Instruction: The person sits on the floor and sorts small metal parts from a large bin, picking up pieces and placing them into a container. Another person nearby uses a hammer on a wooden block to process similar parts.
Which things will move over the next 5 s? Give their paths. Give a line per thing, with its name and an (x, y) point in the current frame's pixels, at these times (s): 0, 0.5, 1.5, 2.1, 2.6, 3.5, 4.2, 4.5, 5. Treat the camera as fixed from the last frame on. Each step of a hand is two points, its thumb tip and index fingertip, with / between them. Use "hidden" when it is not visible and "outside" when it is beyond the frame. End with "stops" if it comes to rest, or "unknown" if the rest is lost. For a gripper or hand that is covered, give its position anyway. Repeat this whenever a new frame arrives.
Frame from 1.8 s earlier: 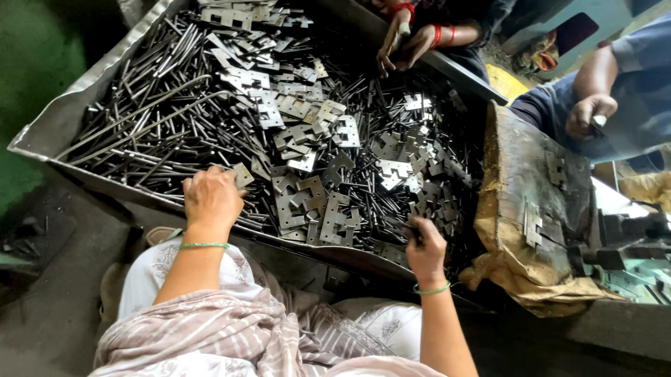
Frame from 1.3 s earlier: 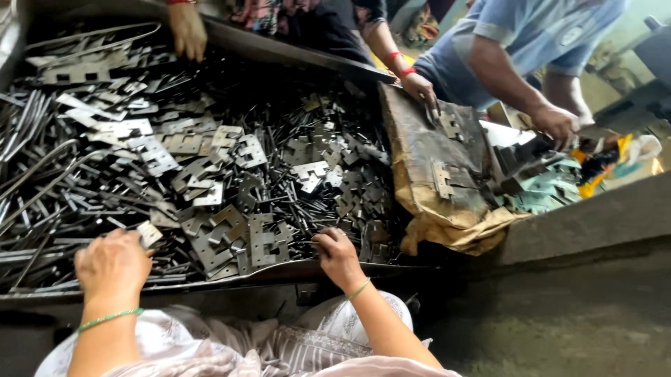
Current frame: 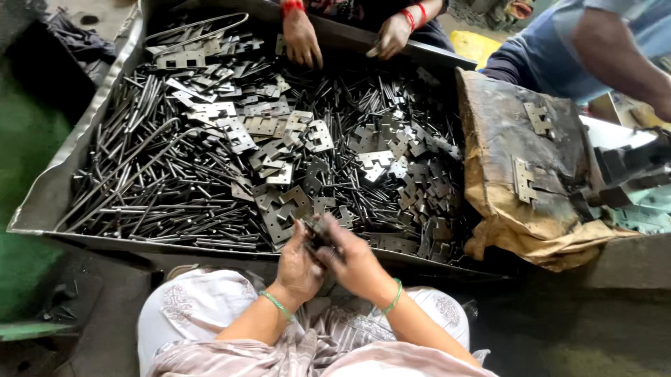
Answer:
steel hinge leaf: (313, 237) (408, 214) (539, 185) (539, 185) (539, 185) hidden hidden hidden hidden
steel hinge leaf: (324, 239) (416, 217) (556, 187) (556, 187) (556, 187) hidden hidden hidden hidden
steel hinge leaf: hidden hidden hidden (177, 200) (205, 209) (265, 228) (355, 221) (504, 181) (533, 173)
steel hinge leaf: hidden hidden hidden hidden (406, 189) (369, 232) (370, 223) (497, 192) (550, 193)
left hand: (300, 220)/(320, 216) (278, 209)/(269, 196) (309, 212)/(310, 201) (211, 205)/(194, 177) (223, 217)/(217, 215) (279, 216)/(295, 207) (345, 263)/(334, 215) (295, 242)/(273, 200) (289, 245)/(271, 200)
right hand: (328, 247)/(330, 214) (421, 223)/(422, 205) (435, 201)/(435, 190) (415, 209)/(399, 179) (402, 201)/(402, 192) (375, 237)/(370, 236) (375, 236)/(371, 212) (491, 203)/(498, 185) (465, 201)/(466, 188)

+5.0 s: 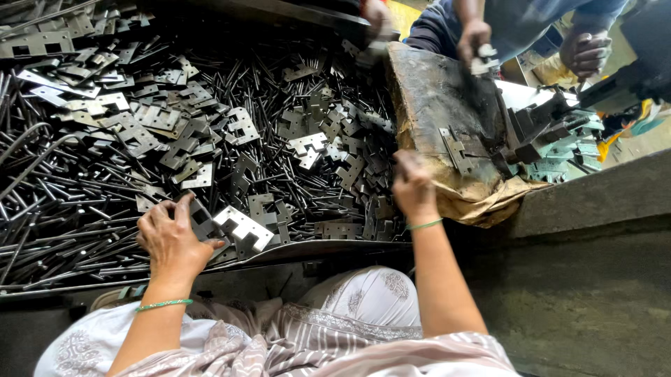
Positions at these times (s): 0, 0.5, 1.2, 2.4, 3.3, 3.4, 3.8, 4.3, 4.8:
steel hinge leaf: (202, 220) (185, 216) (99, 201) (128, 248) (458, 145) (447, 145) (448, 151) stops
steel hinge leaf: hidden hidden (337, 211) (326, 215) (466, 148) (457, 146) stops
steel hinge leaf: hidden hidden hidden hidden hidden hidden hidden (101, 214) (87, 215)
steel hinge leaf: hidden hidden hidden hidden hidden hidden hidden (335, 208) (325, 220)
left hand: (221, 246)/(189, 200) (194, 214)/(182, 215) (130, 235)/(94, 200) (124, 216)/(129, 204) (224, 249)/(211, 229) (220, 248)/(207, 230) (228, 234)/(217, 225) (132, 206)/(122, 202) (200, 217)/(206, 215)
right hand: (399, 168)/(398, 156) (361, 198)/(364, 182) (336, 206)/(341, 196) (327, 221)/(331, 192) (450, 155)/(455, 129) (448, 161)/(448, 138) (367, 218)/(382, 196) (347, 214)/(339, 200) (326, 222)/(319, 210)

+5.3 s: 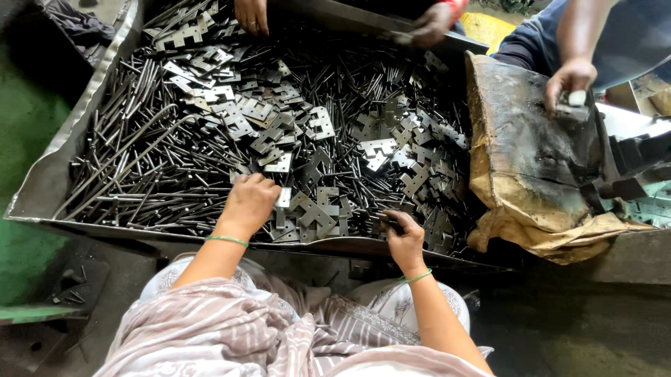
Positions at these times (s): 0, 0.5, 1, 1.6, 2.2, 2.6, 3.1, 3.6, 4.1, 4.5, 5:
steel hinge leaf: (188, 181) (178, 181) (283, 217) (477, 171) (534, 172) hidden hidden hidden hidden hidden hidden
steel hinge leaf: (390, 223) (405, 223) (366, 211) (488, 174) (554, 174) hidden hidden hidden hidden hidden hidden
steel hinge leaf: hidden hidden hidden hidden (295, 211) (186, 193) (243, 215) (296, 236) (438, 175) (544, 166) (542, 174)
steel hinge leaf: hidden hidden hidden hidden hidden (413, 210) (378, 218) (335, 225) (451, 181) (561, 170) (558, 174)
steel hinge leaf: hidden hidden hidden hidden hidden hidden hidden hidden hidden (292, 220) (232, 168)
left hand: (268, 197)/(271, 197) (181, 158)/(183, 160) (300, 209)/(306, 199) (308, 221)/(287, 188) (298, 212)/(299, 206) (173, 172)/(176, 151) (263, 183)/(264, 175) (298, 212)/(315, 206) (314, 227)/(297, 190) (295, 226)/(292, 214) (225, 179)/(217, 160)
right hand: (386, 224)/(386, 212) (415, 210)/(411, 209) (363, 225)/(370, 190) (483, 188)/(492, 166) (423, 212)/(444, 214) (411, 211)/(416, 198) (377, 220)/(385, 201) (344, 226)/(357, 182) (450, 190)/(453, 174) (532, 185)/(543, 159) (421, 214)/(430, 208)

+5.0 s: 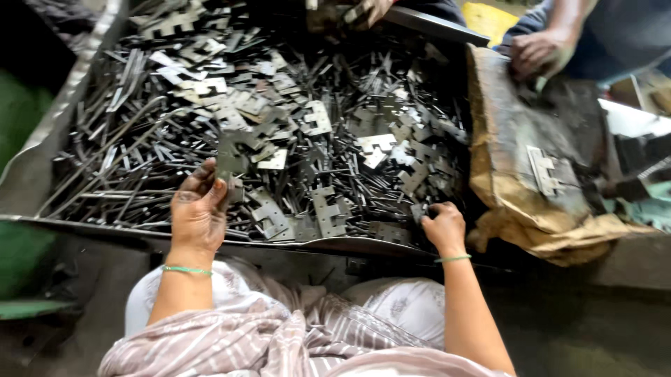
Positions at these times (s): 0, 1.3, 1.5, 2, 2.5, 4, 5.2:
steel hinge leaf: (231, 170) (284, 219) (317, 244) (486, 163) (545, 162) hidden hidden
steel hinge leaf: (424, 213) (378, 218) (325, 246) (496, 165) (568, 167) hidden hidden
steel hinge leaf: hidden hidden hidden hidden (274, 211) (273, 244) (293, 292)
left hand: (224, 181)/(215, 162) (288, 203)/(302, 192) (303, 216)/(326, 210) (297, 230)/(275, 205) (284, 232)/(265, 202) (274, 223)/(286, 223) (141, 192)/(238, 206)
right hand: (421, 213)/(430, 207) (376, 221)/(382, 192) (330, 261)/(323, 219) (487, 186)/(504, 165) (500, 176)/(501, 164) (355, 268)/(350, 261) (354, 272)/(346, 266)

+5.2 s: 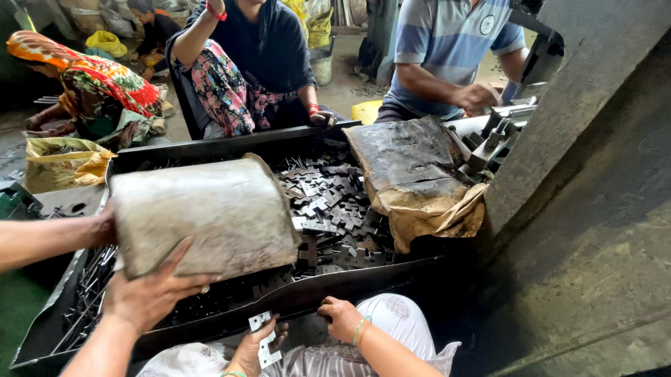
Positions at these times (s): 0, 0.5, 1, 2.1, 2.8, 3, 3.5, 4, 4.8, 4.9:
steel hinge leaf: (264, 339) (265, 338) (268, 340) (265, 332) (264, 333) (262, 335) (261, 334) (263, 334) (253, 328) (251, 328)
left hand: (135, 288)/(203, 281) (271, 217)/(324, 209) (277, 145)/(311, 159) (253, 220)/(304, 229) (219, 196)/(288, 209) (227, 173)/(285, 184) (206, 169)/(256, 178) (204, 180)/(265, 196) (261, 314)/(264, 307) (260, 313)/(262, 304)

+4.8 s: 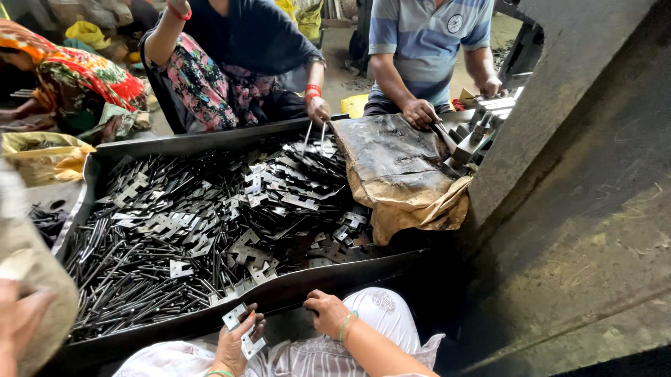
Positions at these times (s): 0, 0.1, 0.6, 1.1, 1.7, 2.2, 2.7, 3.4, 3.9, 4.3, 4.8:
steel hinge leaf: (243, 330) (241, 330) (205, 298) (185, 287) (181, 283) (177, 280) (174, 287) (324, 199) (362, 173) stops
steel hinge leaf: hidden hidden (308, 309) (291, 312) (270, 280) (256, 259) (255, 250) (327, 199) (364, 168) stops
left hand: (251, 315)/(254, 308) (250, 314)/(252, 305) (226, 288)/(227, 284) (214, 280)/(205, 285) (231, 286)/(230, 283) (214, 281)/(209, 277) (208, 274)/(211, 269) (247, 298)/(232, 303) (252, 307)/(235, 305) (220, 281)/(218, 282) (255, 257)/(254, 256)
right hand: (311, 312)/(304, 306) (311, 312)/(303, 306) (320, 310)/(312, 305) (311, 306)/(303, 300) (249, 276)/(243, 239) (290, 265)/(279, 245) (295, 245)/(292, 237) (352, 207)/(350, 197) (387, 188)/(383, 183) (325, 260)/(310, 252) (323, 257)/(319, 259)

